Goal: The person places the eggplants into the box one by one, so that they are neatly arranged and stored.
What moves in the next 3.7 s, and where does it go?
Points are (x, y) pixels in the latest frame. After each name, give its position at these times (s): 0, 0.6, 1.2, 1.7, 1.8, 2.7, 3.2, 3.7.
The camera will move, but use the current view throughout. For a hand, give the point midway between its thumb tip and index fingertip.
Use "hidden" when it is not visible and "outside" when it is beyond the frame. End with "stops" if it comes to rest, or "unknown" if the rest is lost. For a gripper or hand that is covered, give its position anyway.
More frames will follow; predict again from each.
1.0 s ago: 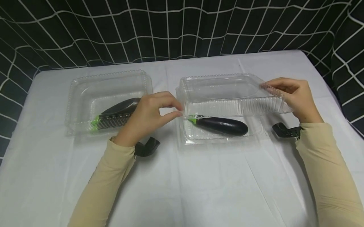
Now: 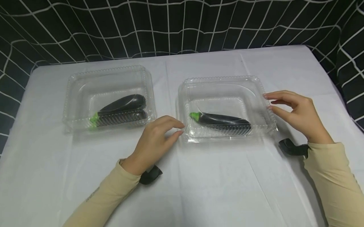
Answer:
clear plastic clamshell box: (224, 108) (225, 109) (224, 109) (220, 107) (220, 107) (219, 106) (218, 104) (217, 99)
left hand: (191, 129) (190, 133) (193, 136) (190, 136) (190, 136) (193, 140) (191, 137) (190, 130)
right hand: (268, 104) (268, 105) (267, 105) (263, 107) (264, 108) (266, 125) (265, 124) (262, 119)

